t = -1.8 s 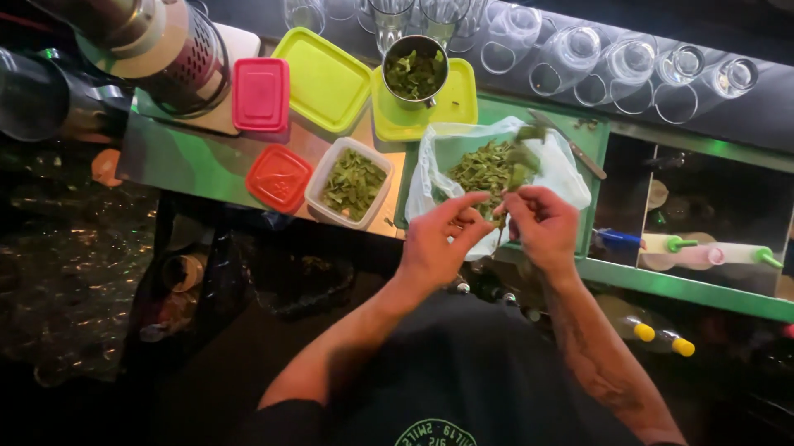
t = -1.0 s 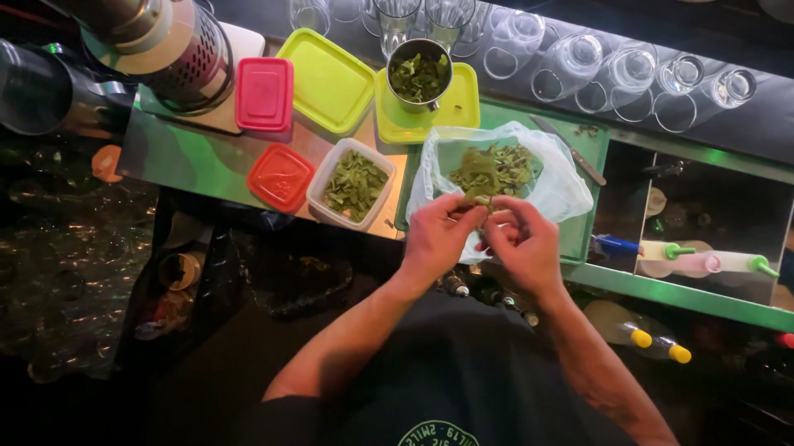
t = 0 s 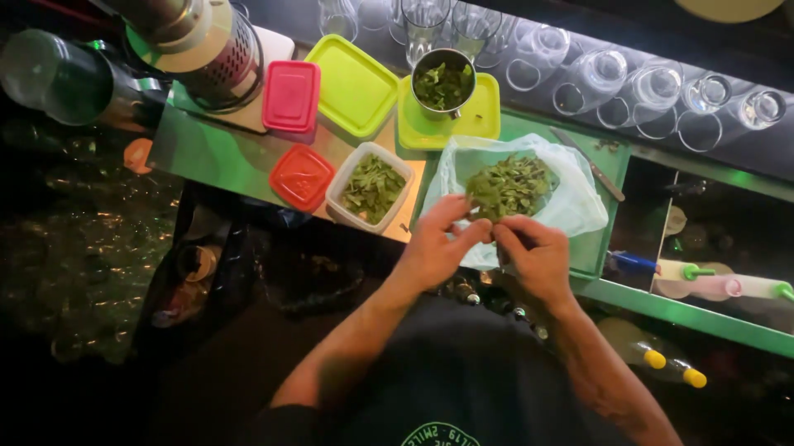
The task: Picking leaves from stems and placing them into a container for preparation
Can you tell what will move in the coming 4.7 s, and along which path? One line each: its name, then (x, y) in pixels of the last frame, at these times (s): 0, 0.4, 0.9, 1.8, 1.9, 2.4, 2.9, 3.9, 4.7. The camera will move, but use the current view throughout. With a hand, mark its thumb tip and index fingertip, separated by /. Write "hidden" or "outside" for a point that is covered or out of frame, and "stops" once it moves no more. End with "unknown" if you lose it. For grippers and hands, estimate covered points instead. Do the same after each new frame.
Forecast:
leafy mint sprig: (488, 204) (492, 205) (495, 220) (494, 210) (496, 210) (503, 219) (536, 196) (498, 222) (476, 253)
left hand: (493, 225)/(489, 206) (505, 223)/(500, 213) (498, 232)/(489, 220) (515, 243)/(501, 196) (507, 221)/(497, 206) (512, 230)/(498, 219) (507, 264)/(511, 259) (485, 227)/(488, 222) (481, 260)/(471, 246)
right hand: (496, 228)/(495, 225) (503, 229)/(494, 229) (502, 220)/(504, 217) (501, 228)/(505, 225) (500, 223)/(503, 220) (529, 213)/(522, 211) (547, 195)/(539, 198) (502, 230)/(504, 230) (488, 255)/(481, 255)

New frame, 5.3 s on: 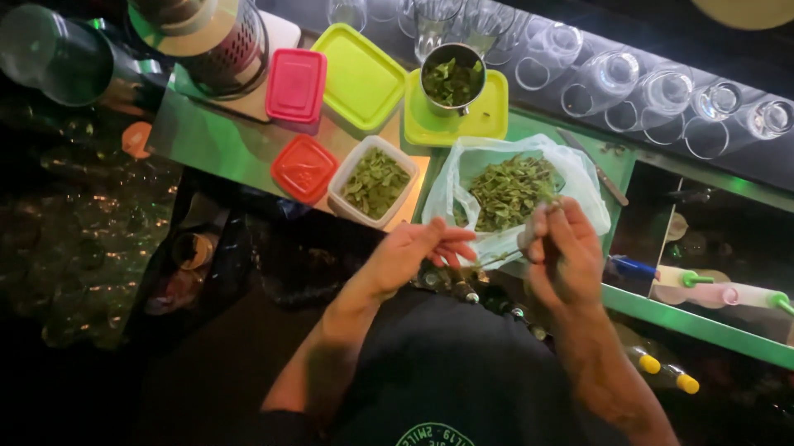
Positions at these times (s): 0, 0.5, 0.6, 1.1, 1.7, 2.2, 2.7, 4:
leafy mint sprig: (499, 256) (352, 273) (326, 280) hidden hidden hidden hidden hidden
thin mint stem: hidden hidden hidden hidden (571, 188) (495, 236) (308, 254) hidden
left hand: (441, 219)/(474, 236) (332, 302)/(336, 294) (306, 309)/(308, 303) (347, 268)/(336, 245) (507, 236)/(502, 199) (499, 253)/(487, 207) (305, 271)/(305, 267) (492, 188)/(490, 180)
right hand: (554, 206)/(552, 204) (531, 206)/(531, 197) (518, 202)/(514, 195) (494, 178)/(495, 176) (563, 202)/(554, 197) (506, 233)/(503, 237) (524, 197)/(524, 175) (513, 186)/(530, 173)

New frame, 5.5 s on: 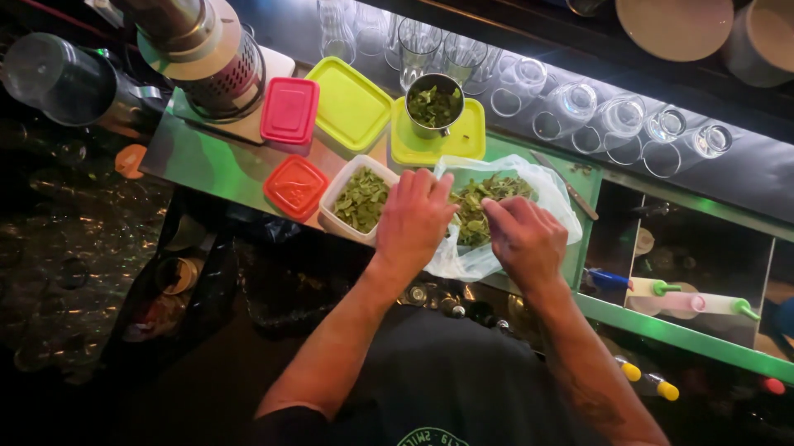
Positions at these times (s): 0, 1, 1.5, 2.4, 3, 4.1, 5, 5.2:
leafy mint sprig: (469, 203) (458, 221) (473, 219) (454, 225) (449, 238) hidden hidden hidden
left hand: (453, 210)/(449, 176) (438, 208)/(436, 199) (394, 204)/(376, 174) (454, 232)/(449, 218) (431, 216)/(436, 213) (302, 267)/(296, 254) (464, 234)/(465, 220) (471, 236)/(467, 224)
right hand: (493, 210)/(486, 207) (474, 231)/(469, 229) (482, 224)/(478, 221) (470, 227)/(462, 228) (464, 236)/(459, 239) (479, 208)/(484, 205) (475, 235)/(472, 237) (474, 237)/(470, 240)

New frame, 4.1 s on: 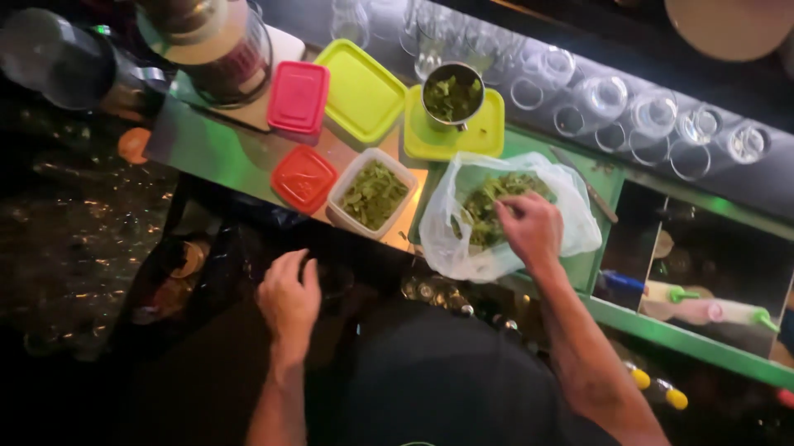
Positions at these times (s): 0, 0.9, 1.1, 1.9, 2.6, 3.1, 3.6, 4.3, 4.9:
small mint sprig: hidden (489, 234) (489, 240) (475, 240) (431, 257) hidden hidden hidden hidden
left hand: (311, 262)/(305, 249) (481, 237)/(482, 222) (489, 240)/(485, 227) (471, 224)/(463, 215) (430, 254)/(428, 248) (309, 257)/(297, 241) (450, 239)/(456, 226) (397, 199)/(400, 187) (459, 252)/(446, 249)
right hand: (496, 206)/(501, 203) (493, 239)/(490, 240) (491, 240)/(487, 243) (481, 248)/(479, 249) (446, 265)/(437, 253) (479, 218)/(480, 208) (477, 218)/(477, 219) (503, 209)/(503, 205) (500, 218)/(499, 215)

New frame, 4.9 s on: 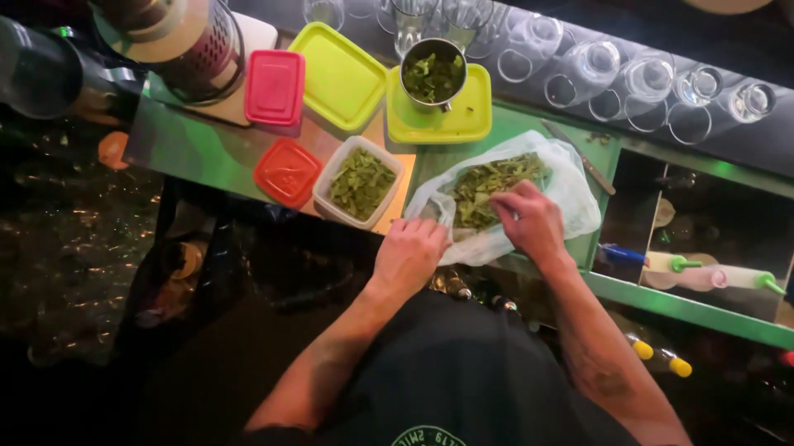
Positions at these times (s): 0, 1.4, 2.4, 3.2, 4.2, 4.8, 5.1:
small mint sprig: hidden (472, 224) (444, 215) (294, 260) hidden hidden hidden
small mint sprig: hidden hidden hidden hidden (487, 188) (490, 208) (473, 212)
left hand: (451, 241)/(438, 239) (460, 249)/(448, 191) (437, 214)/(431, 209) (298, 264)/(289, 258) (510, 198)/(483, 202) (398, 176)/(397, 177) (412, 198)/(394, 180)
right hand: (492, 203)/(491, 199) (476, 225)/(482, 227) (455, 239)/(457, 232) (515, 188)/(515, 177) (500, 201)/(501, 201) (496, 217)/(498, 211) (486, 215)/(486, 213)

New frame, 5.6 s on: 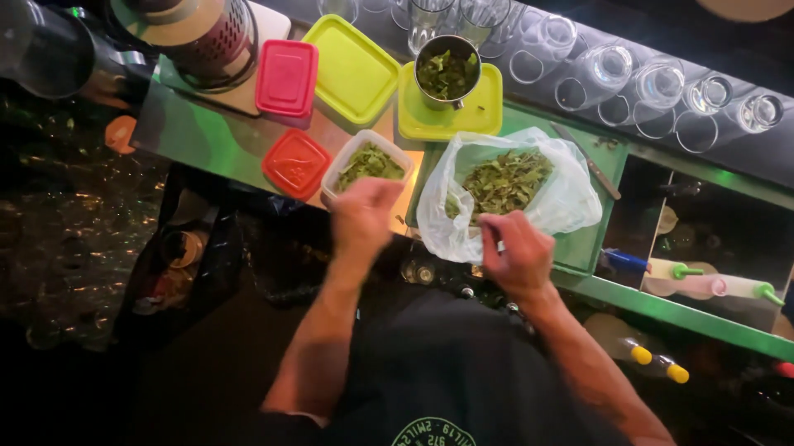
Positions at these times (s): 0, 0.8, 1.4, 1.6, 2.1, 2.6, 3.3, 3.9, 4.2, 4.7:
small mint sprig: (473, 222) (472, 227) (325, 255) (275, 254) hidden hidden hidden hidden hidden hidden
long mint sprig: hidden hidden hidden hidden (510, 185) (532, 173) (477, 162) (485, 190) (511, 172) (479, 167)
left hand: (406, 188)/(401, 189) (387, 186)/(357, 152) (313, 245)/(321, 239) (266, 243)/(266, 238) (378, 225)/(381, 216) (456, 225)/(453, 205) (488, 177)/(482, 164) (464, 190)/(456, 194) (370, 165)/(369, 158) (501, 207)/(504, 195)
right hand: (482, 219)/(482, 219) (476, 227)/(476, 222) (462, 239)/(453, 213) (527, 184)/(525, 180) (531, 185)/(527, 188) (570, 179)/(572, 179) (492, 195)/(505, 187) (497, 205)/(500, 199) (513, 205)/(515, 199) (489, 219)/(491, 219)

